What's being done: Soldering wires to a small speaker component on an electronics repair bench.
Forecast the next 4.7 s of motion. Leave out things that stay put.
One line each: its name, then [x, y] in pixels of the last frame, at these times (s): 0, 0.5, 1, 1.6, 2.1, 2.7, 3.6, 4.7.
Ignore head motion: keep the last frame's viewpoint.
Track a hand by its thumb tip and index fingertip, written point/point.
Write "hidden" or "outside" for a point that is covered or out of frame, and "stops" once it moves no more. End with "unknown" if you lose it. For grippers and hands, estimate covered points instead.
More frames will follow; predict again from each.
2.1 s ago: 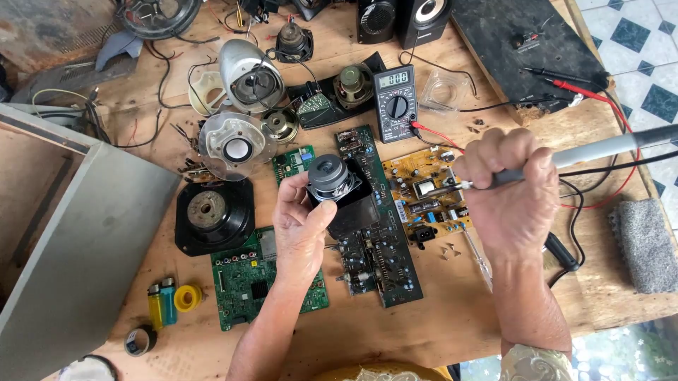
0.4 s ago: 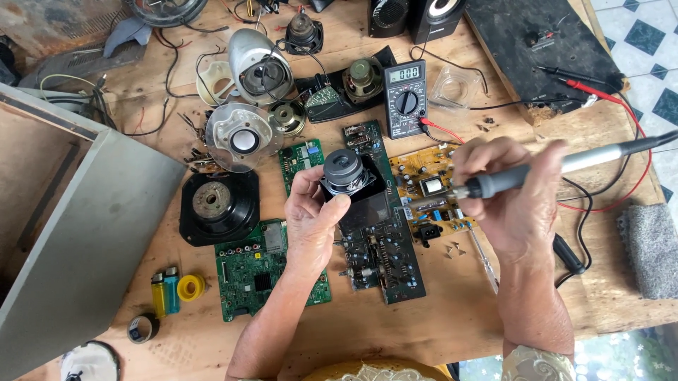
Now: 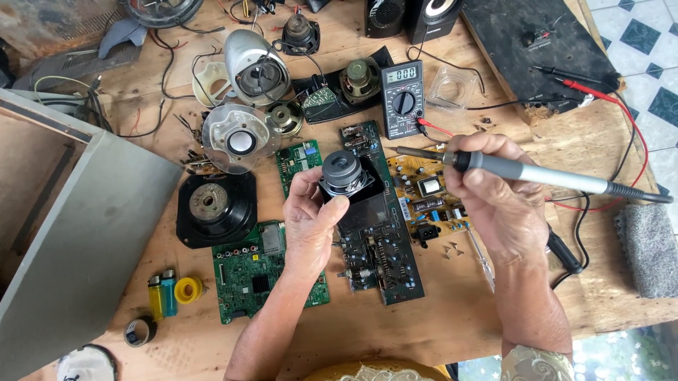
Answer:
small speaker in black housing: [351, 186] [357, 191] [360, 191] stops
white and gray soldering iron: [530, 174] [520, 158] [512, 159] [525, 163] [513, 169] [502, 174] stops
left hand: [343, 202]/[328, 172] [350, 206]/[336, 177] [353, 207]/[339, 178] [358, 205]/[339, 173] [358, 205]/[339, 172] [359, 207]/[340, 173] stops
right hand: [471, 177]/[467, 149] [472, 167]/[470, 146] [458, 173]/[459, 150] [477, 165]/[479, 150] [464, 170]/[457, 157] [436, 183]/[437, 168] stops

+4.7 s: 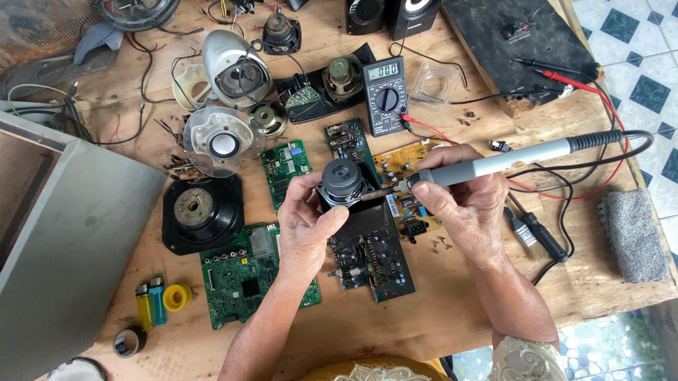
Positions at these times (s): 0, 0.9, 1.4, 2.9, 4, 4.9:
white and gray soldering iron: [485, 166] [508, 163] [494, 162] stops
right hand: [416, 181]/[423, 164] [445, 171]/[445, 158] [430, 175]/[434, 160] stops

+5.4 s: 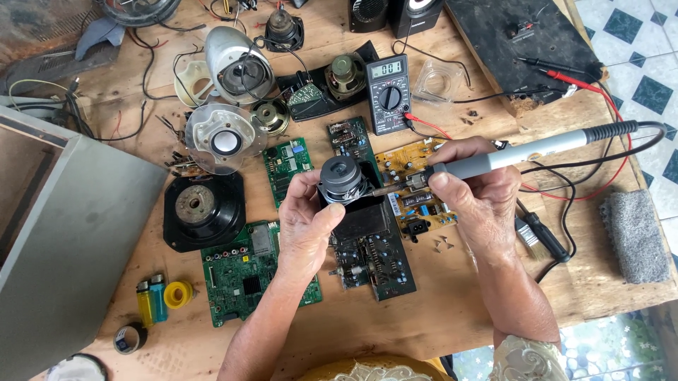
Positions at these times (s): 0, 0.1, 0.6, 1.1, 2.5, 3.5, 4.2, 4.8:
white and gray soldering iron: [500, 158] [502, 157] [500, 158] [494, 156] [491, 156] [487, 158] [505, 159] [533, 163]
left hand: [343, 207]/[326, 173] [344, 207]/[327, 173] [345, 207]/[328, 174] [346, 208]/[330, 176] [346, 208]/[330, 174] [351, 209]/[333, 176] [358, 214]/[334, 174] [350, 213]/[336, 182]
right hand: [433, 174]/[437, 161] [439, 172]/[440, 157] [441, 168]/[439, 154] [431, 170]/[435, 157] [430, 171]/[431, 158] [420, 175]/[425, 161] [438, 174]/[442, 158] [466, 177]/[463, 168]

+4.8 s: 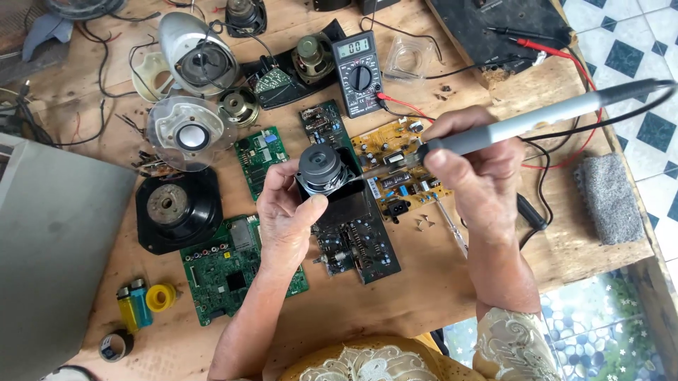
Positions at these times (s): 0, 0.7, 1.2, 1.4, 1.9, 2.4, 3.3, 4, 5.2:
small speaker in black housing: [329, 181] [330, 182] [331, 182] [331, 183] [329, 183] [326, 181] [323, 187] [318, 187] [314, 184]
white and gray soldering iron: hidden [463, 133] [464, 131] [467, 129] [467, 129] hidden [666, 72] [535, 101] [507, 99]
left hand: [324, 198]/[307, 168] [327, 200]/[305, 163] [329, 201]/[307, 166] [328, 201]/[307, 165] [327, 200]/[306, 165] [319, 200]/[302, 169] [310, 205]/[295, 170] [307, 205]/[289, 171] [304, 206]/[283, 169]
right hand: [433, 151]/[430, 142] [427, 155]/[425, 138] [420, 152]/[419, 136] [418, 149]/[418, 135] [422, 147]/[419, 134] [461, 144]/[456, 130] [616, 52]/[619, 63] [529, 94]/[525, 108] [506, 100]/[501, 108]

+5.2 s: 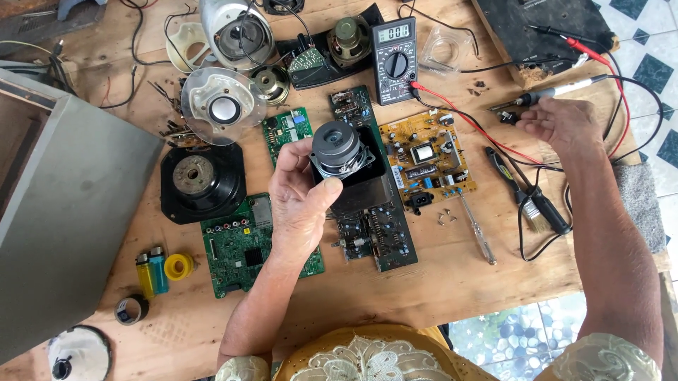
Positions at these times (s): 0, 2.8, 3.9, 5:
small speaker in black housing: [349, 162] [298, 152] [197, 158] [186, 196]
left hand: [338, 183]/[319, 145] [286, 174]/[266, 138] [192, 184]/[156, 162] [164, 223]/[142, 198]

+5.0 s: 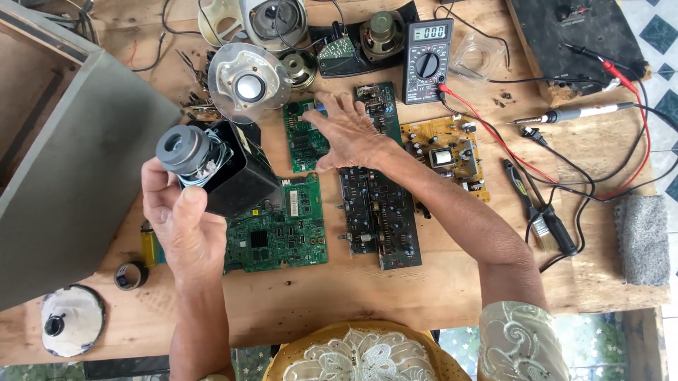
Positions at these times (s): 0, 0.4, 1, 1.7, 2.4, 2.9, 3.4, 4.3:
small speaker in black housing: [214, 167] [210, 168] [216, 170] [227, 169] [233, 167] [235, 164] [230, 164] [242, 166]
small green circuit board: [307, 135] [305, 134] [297, 136] [315, 123] [316, 122] [328, 116] [321, 119] [298, 132]
left hand: [191, 190]/[171, 163] [186, 191]/[168, 167] [192, 189]/[174, 165] [205, 190]/[187, 168] [213, 182]/[195, 162] [215, 179]/[200, 159] [212, 178]/[196, 158] [226, 178]/[209, 156]
right hand: [320, 171]/[306, 119] [319, 171]/[310, 127] [313, 171]/[308, 144] [329, 150]/[331, 135] [333, 153]/[340, 141] [331, 149]/[340, 136] [325, 150]/[333, 139] [302, 158]/[313, 152]

